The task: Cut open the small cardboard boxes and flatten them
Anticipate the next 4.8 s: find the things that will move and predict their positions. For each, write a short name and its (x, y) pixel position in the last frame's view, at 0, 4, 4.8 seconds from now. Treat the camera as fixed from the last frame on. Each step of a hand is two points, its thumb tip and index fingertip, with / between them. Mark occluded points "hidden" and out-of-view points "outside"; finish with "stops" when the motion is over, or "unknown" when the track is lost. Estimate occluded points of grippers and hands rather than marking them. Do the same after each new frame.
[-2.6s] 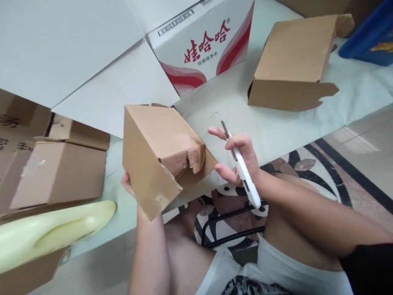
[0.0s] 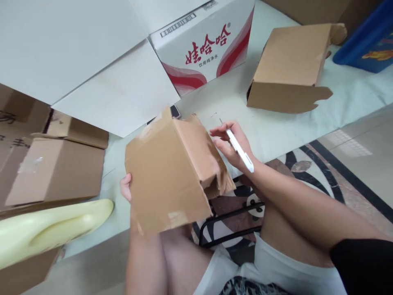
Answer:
small brown cardboard box: (175, 172) (179, 177) (182, 176)
white utility knife: (239, 149) (231, 152) (232, 152)
right hand: (212, 142)/(219, 134) (211, 145)/(213, 144) (213, 145)/(214, 145)

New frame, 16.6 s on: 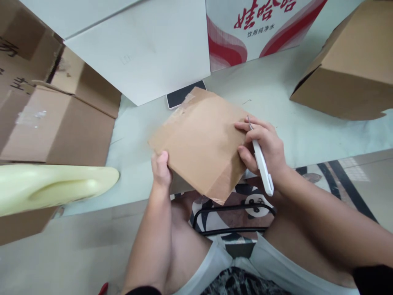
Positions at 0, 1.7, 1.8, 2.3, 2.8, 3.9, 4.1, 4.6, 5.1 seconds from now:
small brown cardboard box: (203, 143) (215, 144) (216, 144) (215, 143) (215, 138) stops
white utility knife: (261, 162) hidden (307, 138) (309, 139) (302, 139) (301, 138) stops

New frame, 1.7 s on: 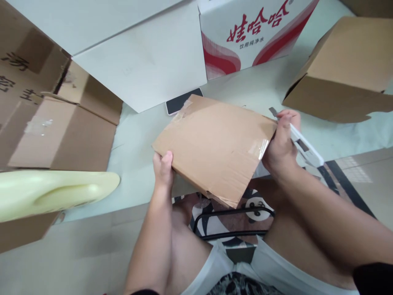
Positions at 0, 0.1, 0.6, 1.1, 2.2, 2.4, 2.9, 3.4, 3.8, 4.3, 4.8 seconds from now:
white utility knife: hidden (298, 140) (299, 141) (293, 142) (292, 141) (291, 140) (291, 141) (290, 140) stops

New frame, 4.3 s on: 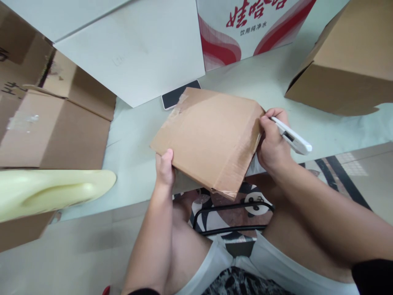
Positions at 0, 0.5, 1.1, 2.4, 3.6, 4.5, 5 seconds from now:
right hand: (261, 115)/(265, 121) (261, 117)/(265, 121) (260, 118)/(265, 121) (257, 121)/(264, 122) (261, 117)/(265, 121) (255, 121)/(262, 123) (254, 122)/(261, 122)

